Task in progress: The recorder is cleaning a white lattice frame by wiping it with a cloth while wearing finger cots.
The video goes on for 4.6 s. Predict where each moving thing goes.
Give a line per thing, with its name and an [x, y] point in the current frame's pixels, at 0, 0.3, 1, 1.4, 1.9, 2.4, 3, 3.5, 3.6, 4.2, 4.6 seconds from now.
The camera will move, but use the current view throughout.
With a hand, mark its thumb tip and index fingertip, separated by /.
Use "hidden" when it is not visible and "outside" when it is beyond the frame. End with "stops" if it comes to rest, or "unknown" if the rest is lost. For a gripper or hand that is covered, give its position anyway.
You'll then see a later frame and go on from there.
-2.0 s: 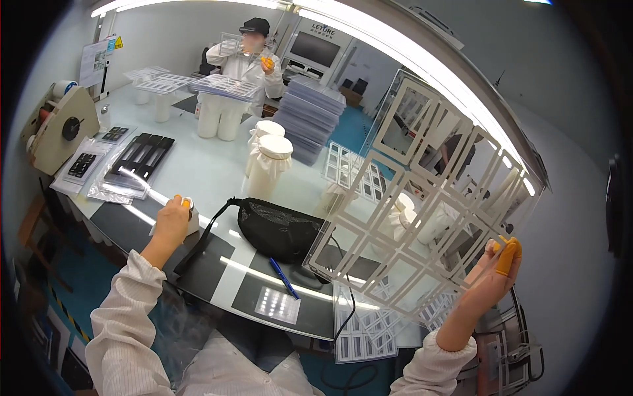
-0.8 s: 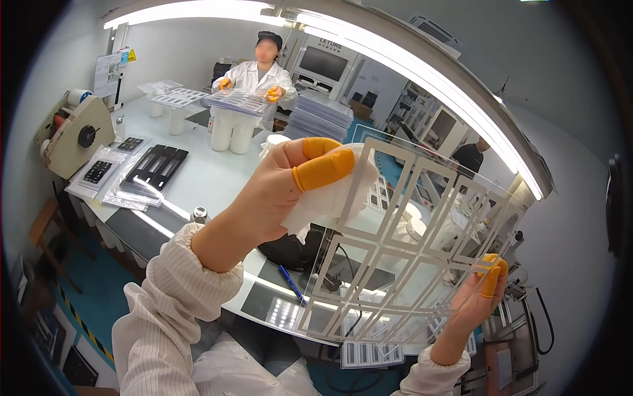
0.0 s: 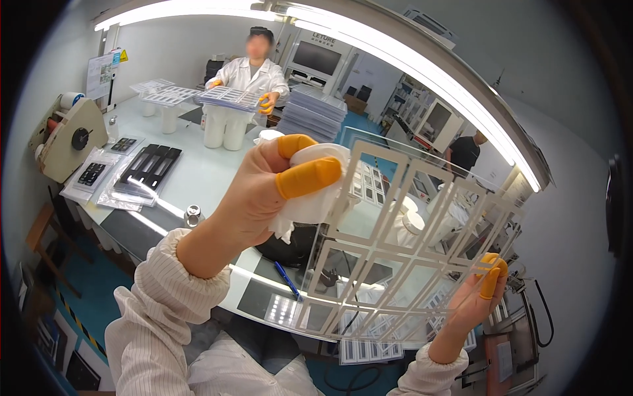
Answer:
white lattice frame sheet: [410, 247] [385, 250] [371, 272] [361, 279] [367, 275] [398, 296] [392, 291] [398, 250] [403, 245] [430, 182] [426, 161]
white wiping cloth: [312, 198] [289, 182] [363, 223] [416, 207] [295, 57] [460, 218] [457, 200] [406, 231] [395, 253] [348, 353] [359, 302]
left hand: [313, 168]/[327, 151] [275, 143]/[303, 151] [350, 189]/[365, 183] [369, 150]/[416, 166] [299, 68]/[302, 40] [387, 256]/[436, 229] [388, 236]/[456, 206] [342, 265]/[406, 239] [336, 284]/[398, 261] [322, 359]/[348, 350] [355, 298]/[368, 292]
right hand: [498, 275]/[497, 261] [491, 282]/[492, 265] [472, 292]/[474, 280] [464, 299]/[463, 281] [467, 299]/[468, 283] [451, 294]/[461, 290] [450, 297]/[460, 292] [478, 279]/[482, 270] [484, 275]/[487, 263] [527, 220]/[528, 211] [527, 212]/[533, 198]

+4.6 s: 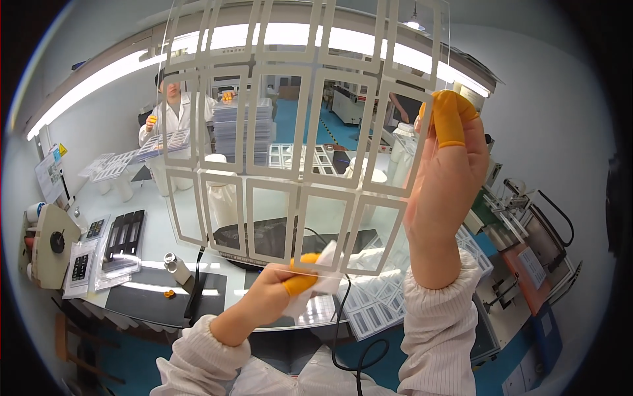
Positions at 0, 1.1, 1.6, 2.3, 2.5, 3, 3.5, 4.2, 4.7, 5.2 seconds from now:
white lattice frame sheet: [292, 124] [269, 161] [291, 110] [321, 114] [332, 106] [364, 96] [375, 99] [376, 104] [366, 135] [362, 141]
white wiping cloth: [318, 279] [362, 228] [323, 269] [263, 261] [238, 263] [230, 256] [237, 257] [247, 249] [238, 244] [235, 243]
left hand: [312, 277]/[324, 267] [345, 257]/[347, 230] [305, 254]/[326, 247] [242, 264]/[262, 251] [215, 263]/[235, 248] [189, 252]/[224, 233] [186, 234]/[246, 224] [201, 232]/[247, 227] [198, 238]/[227, 222] [211, 248]/[232, 225]
right hand: [440, 115]/[441, 97] [416, 134]/[413, 121] [445, 89]/[433, 74] [461, 86]/[451, 81] [464, 95]/[454, 95] [478, 103]/[466, 102] [481, 101]/[470, 101] [494, 107]/[481, 103] [486, 135]/[474, 128] [483, 143]/[473, 132]

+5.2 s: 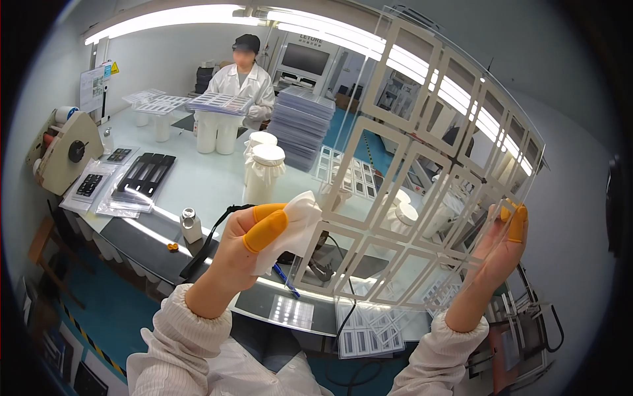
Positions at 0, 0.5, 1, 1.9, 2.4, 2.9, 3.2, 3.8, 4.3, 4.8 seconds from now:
white lattice frame sheet: [425, 178] [418, 172] [379, 190] [345, 174] stops
white wiping cloth: [295, 228] [328, 272] [331, 281] [336, 203] [331, 208] [282, 275] [201, 214] [193, 214] [187, 215] [187, 215]
white lattice frame sheet: hidden hidden hidden [453, 305] [453, 305] [453, 313] [457, 307] [342, 257] [261, 305] [265, 313]
left hand: [270, 223]/[296, 209] [330, 284]/[324, 272] [335, 271]/[326, 272] [339, 191]/[343, 194] [332, 195]/[335, 200] [290, 257]/[287, 267] [206, 214]/[203, 212] [223, 207]/[227, 199] [294, 261]/[294, 244] [292, 269]/[292, 258]
right hand: [522, 218]/[518, 206] [507, 209]/[510, 203] [438, 214]/[445, 203] [376, 339]/[378, 335] [421, 333]/[424, 331] [447, 328]/[443, 328] [466, 323]/[464, 319] [405, 269]/[405, 259] [304, 305]/[302, 295] [300, 319]/[299, 308]

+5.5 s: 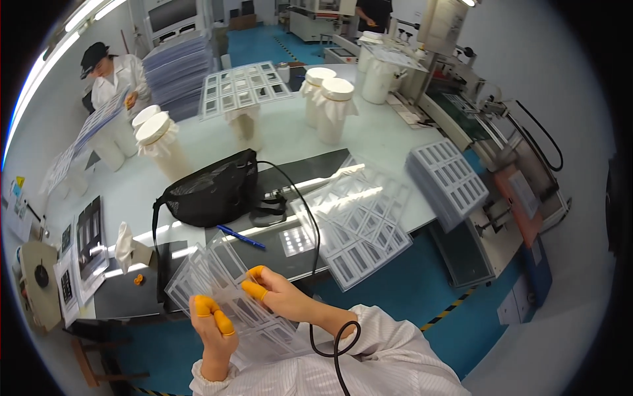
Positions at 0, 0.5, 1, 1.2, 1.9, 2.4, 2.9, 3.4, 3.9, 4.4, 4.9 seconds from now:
white lattice frame sheet: [223, 312] [233, 310] [212, 301] [217, 307] [207, 326] [201, 322] [206, 219] [183, 228] [133, 218] [167, 242] [156, 295]
white lattice frame sheet: [247, 292] [379, 187] [442, 176] [438, 182] [415, 233] stops
clear protective film: hidden hidden hidden hidden [228, 327] [230, 359] [216, 363] hidden hidden hidden hidden
left hand: [222, 313]/[217, 310] [217, 316]/[214, 313] [235, 315]/[230, 310] [238, 314]/[234, 309] [233, 333]/[228, 332] [250, 376]/[252, 378] [233, 393]/[233, 392] [131, 317]/[144, 304] [154, 301]/[132, 291] [185, 309]/[160, 302] [88, 263]/[73, 262]
right hand: [250, 286]/[245, 282] [433, 203]/[429, 200] [451, 190]/[445, 184] [437, 182]/[425, 180] [220, 284]/[223, 279] [218, 265]/[218, 265] [255, 144]/[247, 143] [271, 132]/[259, 130] [143, 215]/[146, 186] [158, 230]/[161, 233] [173, 259]/[173, 262]

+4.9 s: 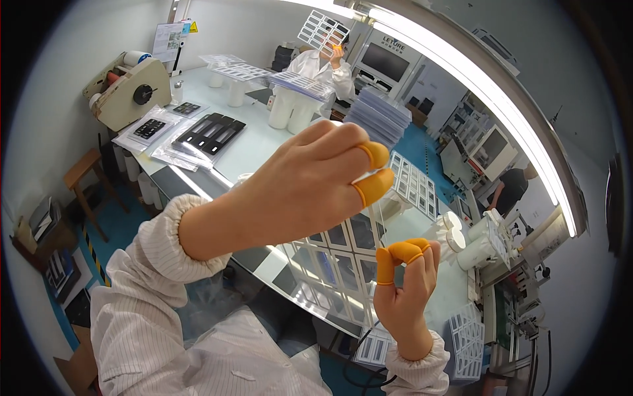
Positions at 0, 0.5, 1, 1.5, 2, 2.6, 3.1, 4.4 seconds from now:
white lattice frame sheet: [331, 252] [333, 251] [404, 189] [476, 118] [492, 123] [505, 143] [507, 152] [540, 176]
clear protective film: [331, 252] [339, 246] [269, 303] hidden hidden hidden hidden hidden
left hand: [358, 198]/[359, 187] [358, 210]/[366, 201] [272, 307]/[253, 306] [187, 289]/[191, 295] [197, 297]/[197, 302] [201, 336]/[200, 337] [201, 336]/[200, 334] [237, 149]/[241, 152]
right hand: [387, 253]/[395, 255] [401, 231]/[408, 235] [489, 191]/[487, 185] [579, 173]/[581, 157] [598, 173]/[597, 158] [597, 194]/[590, 189] [590, 203]/[582, 198] [605, 220]/[599, 216]

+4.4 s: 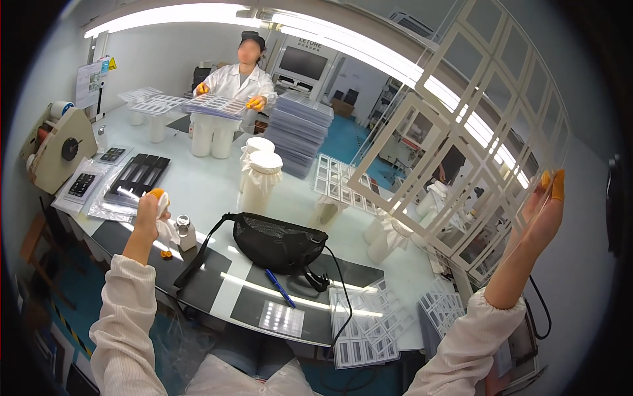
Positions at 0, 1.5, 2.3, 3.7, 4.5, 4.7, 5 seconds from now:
white wiping cloth: [165, 218] [227, 213] [261, 273] [261, 264] [308, 297] [300, 288] [282, 252]
white lattice frame sheet: [475, 148] [432, 167] [403, 235] [398, 244] [373, 213] [339, 202] [284, 161]
left hand: [160, 194]/[163, 196] [219, 209]/[229, 201] [290, 279]/[288, 264] [276, 257]/[273, 255] [317, 300]/[304, 297] [305, 279]/[292, 284] [278, 237]/[276, 237]
right hand: [561, 175]/[552, 172] [534, 191]/[525, 191] [490, 256]/[490, 245] [482, 278]/[482, 266] [431, 206]/[429, 209] [397, 203]/[396, 211] [351, 222]/[352, 211]

